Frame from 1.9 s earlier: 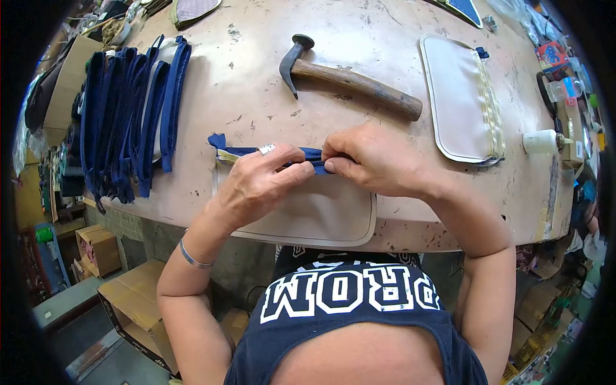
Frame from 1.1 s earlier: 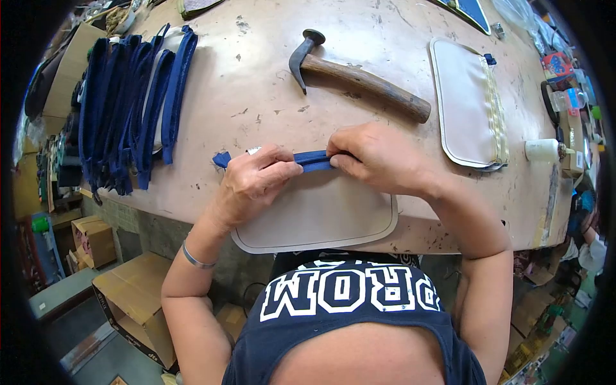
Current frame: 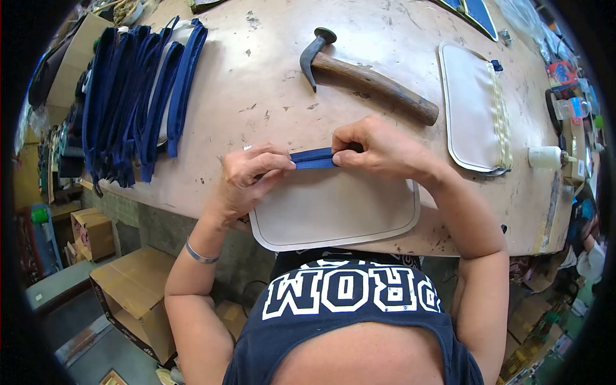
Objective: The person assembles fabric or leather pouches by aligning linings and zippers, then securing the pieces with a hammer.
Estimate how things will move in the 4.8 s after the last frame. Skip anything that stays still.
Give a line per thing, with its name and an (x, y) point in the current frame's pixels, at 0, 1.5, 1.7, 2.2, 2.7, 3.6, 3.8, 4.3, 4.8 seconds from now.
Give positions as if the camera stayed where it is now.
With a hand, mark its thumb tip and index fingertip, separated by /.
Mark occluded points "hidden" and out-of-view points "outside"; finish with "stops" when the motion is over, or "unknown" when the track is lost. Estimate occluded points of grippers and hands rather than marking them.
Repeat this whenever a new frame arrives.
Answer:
beige pouch with blue lining and zipper: (332, 196) (334, 197) (333, 197) (331, 206) (327, 205) (251, 108) (269, 115) (305, 135) (303, 137)
left hand: (281, 173)/(290, 165) (270, 173)/(274, 166) (269, 174)/(273, 167) (276, 181)/(272, 173) (258, 197)/(250, 192) (201, 148)/(202, 45) (239, 140)/(204, 59) (302, 158)/(296, 97) (290, 164)/(289, 141)
right hand: (339, 161)/(339, 160) (302, 160)/(307, 155) (297, 161)/(301, 158) (287, 176)/(291, 168) (385, 154)/(384, 148) (298, 83)/(269, 73) (326, 97)/(280, 73) (301, 96)/(296, 107) (295, 116)/(294, 118)

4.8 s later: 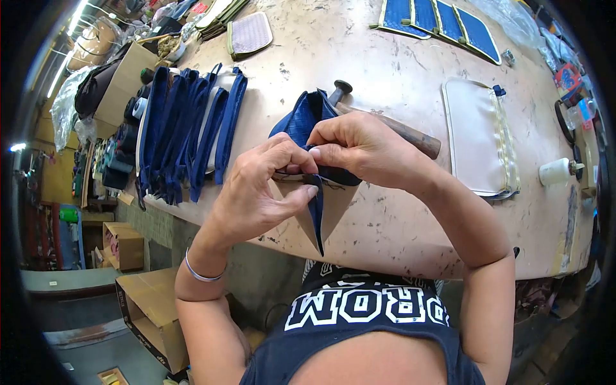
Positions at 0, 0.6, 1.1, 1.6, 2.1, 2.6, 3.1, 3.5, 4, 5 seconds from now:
beige pouch with blue lining and zipper: (318, 171) (310, 172) (306, 168) (309, 170) (307, 172) (305, 169) (305, 169) (310, 168) stops
left hand: (308, 190)/(308, 174) (298, 187)/(292, 178) (289, 182)/(281, 175) (291, 185)/(289, 172) (289, 188)/(288, 173) (286, 197)/(293, 195) (293, 192)/(292, 185) (287, 191)/(286, 179) (288, 197)/(293, 196) (298, 203)/(293, 189)
right hand: (311, 157)/(313, 158) (315, 168)/(303, 149) (313, 180)/(305, 164) (310, 175)/(301, 158) (310, 173)/(304, 161) (317, 179)/(324, 176) (310, 183)/(314, 174) (320, 180)/(326, 174) (322, 183)/(328, 176) (327, 194)/(332, 190)

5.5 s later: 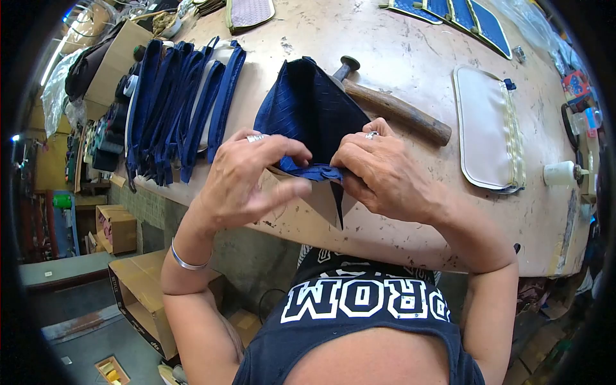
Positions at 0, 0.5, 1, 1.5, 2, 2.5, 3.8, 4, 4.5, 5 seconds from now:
beige pouch with blue lining and zipper: (314, 144) (314, 143) (311, 148) (309, 183) (338, 205) (348, 218) (365, 217) (366, 217) (366, 217) (362, 226)
left hand: (299, 182)/(299, 165) (317, 181)/(314, 172) (303, 178)/(300, 174) (295, 217)/(294, 191) (342, 197)/(349, 193) (325, 203)/(342, 190) (324, 197)/(339, 189) (323, 198)/(338, 190) (327, 200)/(337, 186) (320, 201)/(327, 192)
right hand: (336, 180)/(342, 172) (335, 180)/(335, 173) (350, 160)/(350, 154) (366, 176)/(354, 180) (369, 189)/(368, 186) (389, 193)/(388, 188) (380, 188)/(382, 184) (377, 184)/(378, 181) (360, 187)/(364, 183) (371, 193)/(377, 191)

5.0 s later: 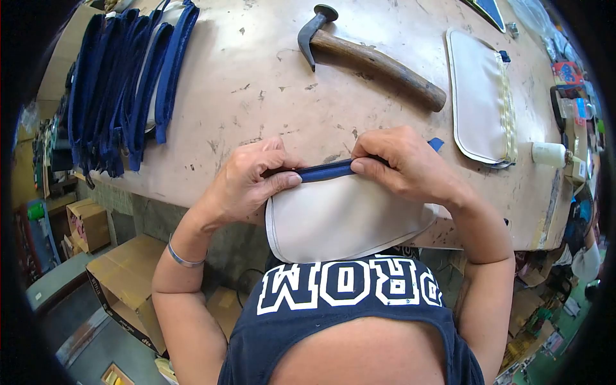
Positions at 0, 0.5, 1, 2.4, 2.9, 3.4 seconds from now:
beige pouch with blue lining and zipper: (345, 207) (339, 206) (342, 204) (226, 81) (255, 86) (252, 88)
hammer with wooden handle: (368, 60) (368, 60) (368, 60) (370, 63) (351, 37) (347, 36)
left hand: (291, 179)/(299, 167) (304, 179)/(301, 176) (318, 183)/(316, 172) (209, 82)/(245, 33) (257, 72)/(274, 35) (263, 70)/(280, 35)
right hand: (355, 168)/(362, 164) (346, 172)/(353, 166) (335, 178)/(339, 171) (342, 62)/(335, 32) (347, 49)/(335, 18) (339, 53)/(332, 26)

